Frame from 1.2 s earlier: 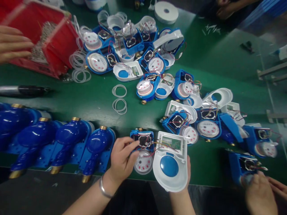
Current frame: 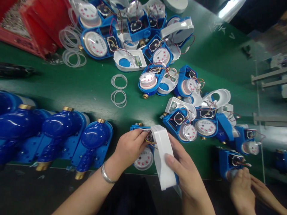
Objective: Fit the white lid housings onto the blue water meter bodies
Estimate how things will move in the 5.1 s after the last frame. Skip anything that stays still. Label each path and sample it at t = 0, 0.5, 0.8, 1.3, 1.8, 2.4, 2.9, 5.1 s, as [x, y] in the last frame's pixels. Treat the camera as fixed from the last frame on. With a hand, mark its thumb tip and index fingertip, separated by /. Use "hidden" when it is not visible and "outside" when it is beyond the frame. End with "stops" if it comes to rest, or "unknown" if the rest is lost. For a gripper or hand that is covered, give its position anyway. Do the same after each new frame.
blue water meter body: [143, 149] [143, 149] [143, 149] [131, 145] [131, 144] [136, 149] [136, 212] [112, 131]
white lid housing with blue cap: [164, 157] [161, 154] [158, 154] [146, 146] [146, 145] [148, 147] [140, 167] hidden
blue water meter body: [180, 125] [180, 125] [180, 125] [180, 125] [180, 125] [180, 125] [180, 125] [174, 132]
left hand: [147, 141]/[148, 134] [142, 137]/[146, 133] [143, 136]/[142, 134] [139, 133]/[141, 133] [132, 130]/[136, 124] [143, 139]/[137, 123] [144, 142]/[147, 145] [127, 148]/[129, 143]
right hand: [167, 154]/[165, 134] [163, 154]/[164, 136] [159, 154]/[162, 136] [141, 154]/[154, 135] [141, 148]/[153, 133] [141, 168]/[149, 149] [154, 146]/[150, 137] [178, 131]/[182, 123]

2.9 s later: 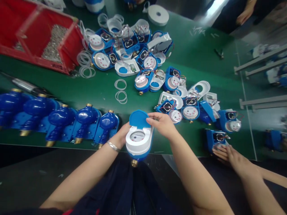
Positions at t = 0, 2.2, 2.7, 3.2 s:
blue water meter body: [138, 152] [121, 122] [83, 110] [68, 113]
blue water meter body: [170, 110] [166, 118] [147, 126] [106, 124]
white lid housing with blue cap: [172, 99] [172, 99] [164, 114] [130, 120]
left hand: [141, 122]/[144, 124] [131, 134]/[132, 130] [70, 101]/[90, 109] [98, 118]/[102, 117]
right hand: [146, 119]/[144, 116] [168, 116]/[173, 112] [147, 126]/[154, 121] [112, 128]/[117, 126]

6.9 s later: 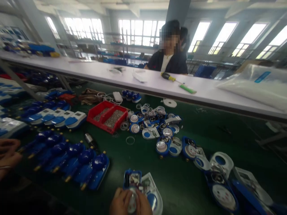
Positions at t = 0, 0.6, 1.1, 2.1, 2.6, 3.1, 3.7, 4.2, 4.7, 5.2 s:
white lid housing with blue cap: [152, 192] [152, 192] [152, 192] [153, 174] [155, 182] [156, 191] [158, 208] [158, 209] [165, 205] [157, 197]
left hand: [132, 188]/[132, 191] [129, 189]/[129, 191] [129, 189]/[129, 192] [145, 175]/[149, 172] unknown
right hand: [134, 193]/[133, 187] [138, 189]/[135, 192] [157, 194]/[156, 187] [160, 182]/[161, 172] unknown

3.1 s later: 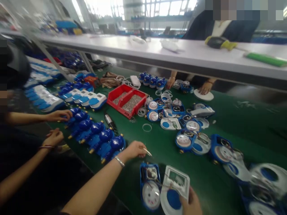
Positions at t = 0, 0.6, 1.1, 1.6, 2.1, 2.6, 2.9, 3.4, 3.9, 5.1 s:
blue water meter body: [150, 186] [150, 186] [150, 186] [150, 186] [150, 186] [150, 186] [150, 186] [150, 186] [150, 186] [143, 176]
white lid housing with blue cap: [175, 190] [176, 209] [175, 208] [186, 209] [177, 199] [166, 183] [158, 182] [159, 181] [157, 181] [152, 177]
left hand: [148, 154]/[147, 155] [145, 165]/[146, 165] [150, 169]/[153, 169] [149, 170]/[153, 167] [153, 187]/[155, 185] [156, 188]/[153, 176] [156, 180]/[154, 178] [154, 176]/[153, 171] [150, 175]/[150, 174] [154, 182]/[146, 165]
right hand: [180, 190]/[186, 184] [180, 208]/[180, 194] [185, 200]/[172, 201] [200, 204]/[178, 196] [192, 196]/[175, 191] [175, 176]/[171, 169] [165, 172]/[162, 167] [164, 181]/[164, 168] [162, 186]/[163, 170] [151, 188]/[156, 171]

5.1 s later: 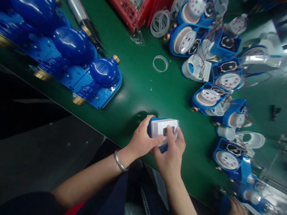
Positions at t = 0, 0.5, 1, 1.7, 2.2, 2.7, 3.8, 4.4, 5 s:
blue water meter body: [152, 131] [153, 135] [150, 134] [148, 135] [149, 203] [131, 119] [129, 107] stops
white lid housing with blue cap: [165, 134] [166, 138] [163, 136] [159, 144] [150, 163] hidden hidden hidden hidden
blue water meter body: [209, 97] [209, 97] [209, 97] [209, 97] [209, 97] [209, 97] [191, 121] [180, 142] [180, 142]
white lid housing with blue cap: [222, 106] [222, 106] [222, 106] [222, 106] [222, 106] [222, 106] [212, 126] [194, 136] [194, 136]
translucent sealing ring: [160, 63] [160, 63] [160, 63] [160, 63] [160, 63] [160, 63] [159, 72] [164, 146] [163, 143]
left hand: [162, 136]/[153, 116] [156, 137]/[154, 117] [159, 139]/[152, 118] [157, 132]/[153, 117] [157, 138]/[158, 141] [118, 131]/[114, 126] [170, 78]/[165, 79] [174, 142]/[169, 138] [171, 138]/[167, 136]
right hand: [156, 140]/[167, 126] [162, 142]/[174, 128] [155, 142]/[166, 128] [165, 166]/[164, 154] [173, 178]/[159, 163] [132, 125]/[138, 117] [188, 128]/[194, 120] [182, 153]/[178, 145] [178, 149]/[173, 142]

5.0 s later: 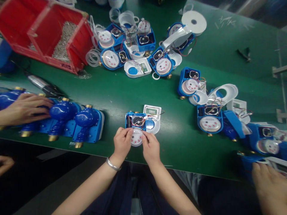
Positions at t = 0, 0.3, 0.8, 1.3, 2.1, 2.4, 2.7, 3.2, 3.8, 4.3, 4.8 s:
white lid housing with blue cap: [152, 119] [152, 119] [153, 119] [162, 137] [167, 140] [166, 141] [165, 140] [158, 139] [150, 141] [148, 133] [145, 133]
left hand: [131, 130]/[133, 129] [131, 130]/[132, 129] [152, 106]/[152, 106] [134, 108]/[134, 110] [142, 119]/[142, 117] [150, 133]/[147, 136] [147, 136]/[140, 138] [134, 123]/[136, 125] [141, 131]/[138, 122] [142, 130]/[142, 127] [140, 126]/[140, 126]
right hand: [143, 135]/[141, 132] [151, 131]/[148, 129] [158, 121]/[158, 119] [167, 138]/[165, 130] [180, 137]/[161, 132] [179, 136]/[159, 129] [179, 133]/[162, 129] [171, 134]/[161, 122] [160, 140]/[156, 124] [153, 133]/[153, 118] [148, 136]/[151, 120]

